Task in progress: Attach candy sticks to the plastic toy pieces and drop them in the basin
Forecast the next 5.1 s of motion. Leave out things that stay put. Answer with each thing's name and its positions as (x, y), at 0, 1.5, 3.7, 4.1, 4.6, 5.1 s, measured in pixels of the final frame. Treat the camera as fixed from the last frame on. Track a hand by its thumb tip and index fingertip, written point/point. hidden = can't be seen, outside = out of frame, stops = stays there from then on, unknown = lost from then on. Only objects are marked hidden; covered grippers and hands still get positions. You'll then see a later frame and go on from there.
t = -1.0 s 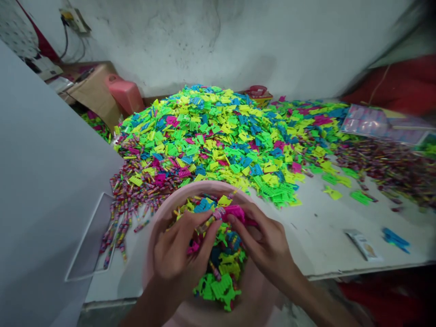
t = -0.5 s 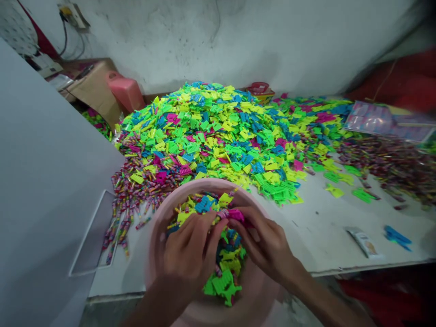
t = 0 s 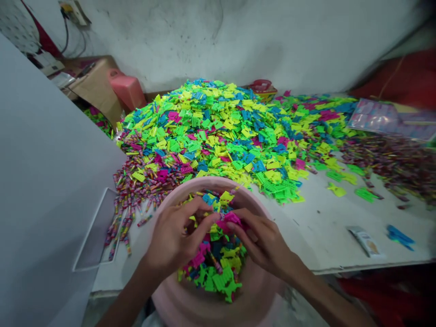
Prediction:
magenta plastic toy piece: (230, 223) (227, 218) (222, 228) stops
left hand: (217, 216)/(214, 215) (230, 231)/(212, 202) (159, 208)/(161, 203) (165, 206)/(164, 201) (157, 199)/(155, 198) (158, 194)/(154, 198)
right hand: (231, 224)/(225, 221) (218, 209)/(226, 220) (248, 176)/(253, 176) (250, 178)/(254, 177) (269, 164)/(267, 173) (267, 171)/(265, 173)

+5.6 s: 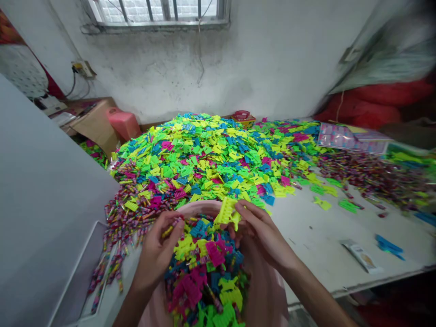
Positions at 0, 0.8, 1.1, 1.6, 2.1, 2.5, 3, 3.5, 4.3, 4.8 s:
yellow plastic toy piece: (228, 213) (223, 228) (221, 233) (218, 240) (216, 238) (220, 235) (219, 245) (205, 246) stops
striped candy stick: (170, 228) (202, 227) (202, 226) (202, 229) (205, 235) (207, 241) hidden hidden hidden hidden
left hand: (182, 222)/(183, 218) (205, 225)/(210, 217) (208, 226)/(214, 215) (206, 235)/(211, 228) (221, 255)/(202, 242) (213, 249)/(213, 219) (210, 248)/(220, 224) (143, 229)/(146, 227) (159, 215)/(158, 212) unknown
right hand: (235, 205)/(231, 209) (222, 222)/(221, 218) (219, 228)/(218, 224) (213, 230)/(213, 230) (212, 226)/(213, 227) (215, 226)/(215, 226) (213, 230)/(214, 233) (242, 191)/(242, 193) (240, 189)/(243, 193) (243, 191)/(253, 198)

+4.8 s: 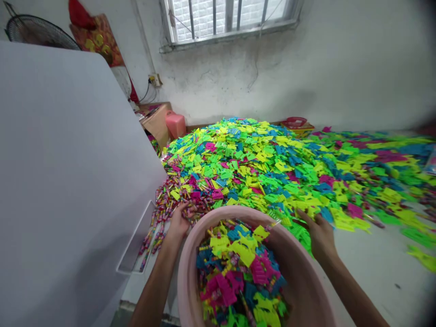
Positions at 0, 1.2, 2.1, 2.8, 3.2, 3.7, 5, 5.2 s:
yellow plastic toy piece: hidden (269, 237) (277, 241) (274, 246) (282, 249) hidden (252, 255) (252, 255)
green plastic toy piece: hidden hidden hidden hidden hidden hidden (288, 206) (288, 218)
small bunch of striped candy sticks: hidden (234, 229) (236, 234) (239, 240) (246, 243) (265, 251) (219, 229) (232, 233)
right hand: (295, 208)/(307, 218) (271, 232)/(258, 235) (278, 237)/(273, 231) (274, 239)/(269, 235) (278, 226)/(261, 226) unknown

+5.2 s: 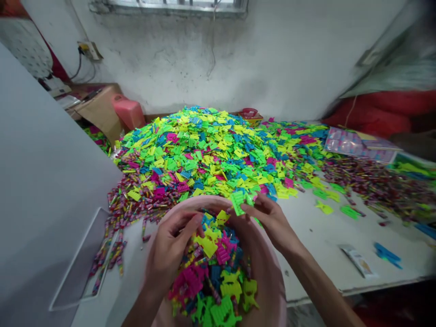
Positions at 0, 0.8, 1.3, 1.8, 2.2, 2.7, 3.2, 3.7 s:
green plastic toy piece: (240, 201) (229, 229) (223, 231) (227, 231) (221, 237) (222, 235) (221, 239) (224, 240)
small bunch of striped candy sticks: (191, 227) (197, 229) (204, 226) hidden hidden hidden hidden hidden
left hand: (200, 216)/(200, 221) (208, 220)/(212, 225) (206, 232)/(213, 226) (227, 249)/(203, 227) (223, 253)/(207, 230) (224, 253)/(207, 231) (225, 252)/(204, 235) (228, 250)/(205, 242)
right hand: (240, 204)/(245, 203) (228, 228)/(220, 217) (219, 227)/(220, 232) (217, 226)/(216, 230) (213, 231)/(212, 240) (211, 231)/(216, 241) (213, 233)/(218, 238) (218, 227)/(217, 235)

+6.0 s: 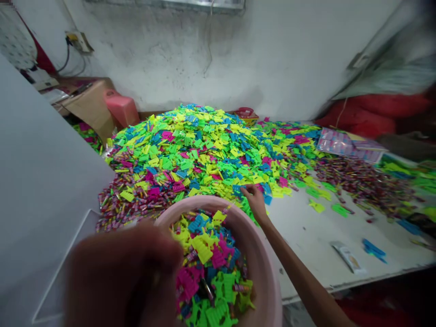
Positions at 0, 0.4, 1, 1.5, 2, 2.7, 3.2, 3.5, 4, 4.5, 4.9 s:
blue plastic toy piece: (240, 191) (234, 214) (206, 243) (212, 234) (205, 243) (221, 233) (227, 239) (226, 243) (220, 240) (226, 241) (226, 241)
small bunch of striped candy sticks: hidden (187, 226) (186, 226) (188, 227) (191, 225) (201, 224) (203, 230) (206, 235) hidden hidden hidden
left hand: (171, 248)/(171, 230) (197, 208)/(196, 208) (193, 211)/(197, 205) (192, 209)/(195, 202) (199, 208)/(201, 201) (206, 224)/(209, 213) (207, 233)/(213, 218) (204, 242)/(216, 229) (220, 256)/(204, 232) (181, 219)/(176, 216) (165, 226)/(163, 221)
right hand: (241, 183)/(242, 185) (233, 202)/(232, 201) (205, 231)/(203, 230) (214, 226)/(210, 219) (203, 254)/(205, 229) (217, 233)/(220, 232) (220, 235)/(217, 235) (218, 236)/(215, 238) (212, 228)/(211, 234) (223, 236)/(217, 227) (242, 189)/(243, 189)

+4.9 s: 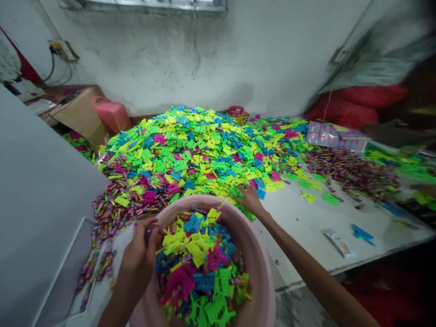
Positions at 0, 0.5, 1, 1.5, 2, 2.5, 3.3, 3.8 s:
green plastic toy piece: hidden (238, 188) (217, 228) (213, 230) (218, 233) (217, 237) (211, 236) (211, 239)
small bunch of striped candy sticks: hidden (176, 223) (195, 226) (195, 225) (199, 224) (200, 227) hidden hidden
left hand: (159, 228)/(158, 223) (178, 225)/(173, 216) (200, 226)/(204, 221) (197, 225)/(199, 215) (199, 224)/(203, 218) (200, 231)/(202, 224) (214, 248)/(196, 220) (215, 252)/(199, 231)
right hand: (235, 187)/(237, 186) (237, 184)/(240, 190) (213, 228)/(208, 218) (216, 232)/(213, 212) (214, 227)/(216, 228) (213, 230)/(215, 234) (205, 226)/(206, 229) (207, 227)/(207, 235)

